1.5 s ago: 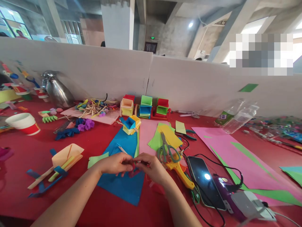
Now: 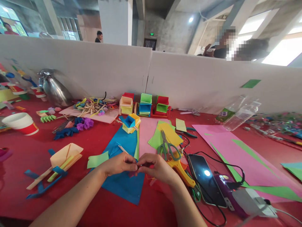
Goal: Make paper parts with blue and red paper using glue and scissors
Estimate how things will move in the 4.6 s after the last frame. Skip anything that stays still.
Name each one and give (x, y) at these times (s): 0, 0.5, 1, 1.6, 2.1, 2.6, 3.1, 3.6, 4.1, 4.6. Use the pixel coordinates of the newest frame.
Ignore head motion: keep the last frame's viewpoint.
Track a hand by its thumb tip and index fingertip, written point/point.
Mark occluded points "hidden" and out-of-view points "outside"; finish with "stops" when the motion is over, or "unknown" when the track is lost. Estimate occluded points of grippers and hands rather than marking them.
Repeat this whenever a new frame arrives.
red paper strip triangle: (135, 171) (135, 169) (134, 169) (124, 158) (108, 144) (111, 146) (110, 134) (139, 153) (135, 165) (134, 165)
left hand: (139, 168)/(138, 175) (139, 166)/(138, 167) (136, 165)/(139, 167) (124, 150)/(127, 150) (103, 135)/(105, 134) (110, 138)/(113, 139) (104, 130)/(106, 127) (137, 144)/(140, 144) (136, 158)/(140, 160) (136, 161)/(140, 162)
right hand: (138, 170)/(136, 168) (139, 167)/(133, 165) (144, 169)/(140, 167) (143, 160)/(139, 157) (139, 161)/(135, 159) (139, 162)/(135, 160) (132, 159)/(132, 159) (146, 148)/(143, 144) (141, 161)/(139, 161) (139, 160)/(138, 161)

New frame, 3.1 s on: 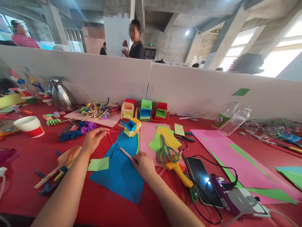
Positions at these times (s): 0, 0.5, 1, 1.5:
red paper strip triangle: (112, 136) (139, 154) (136, 166) (135, 167)
left hand: (108, 132)/(109, 130) (138, 146)/(140, 146) (137, 159)/(140, 161) (137, 161)/(141, 163)
right hand: (133, 161)/(133, 161) (146, 150)/(144, 147) (141, 163)/(139, 163) (140, 162)/(138, 164)

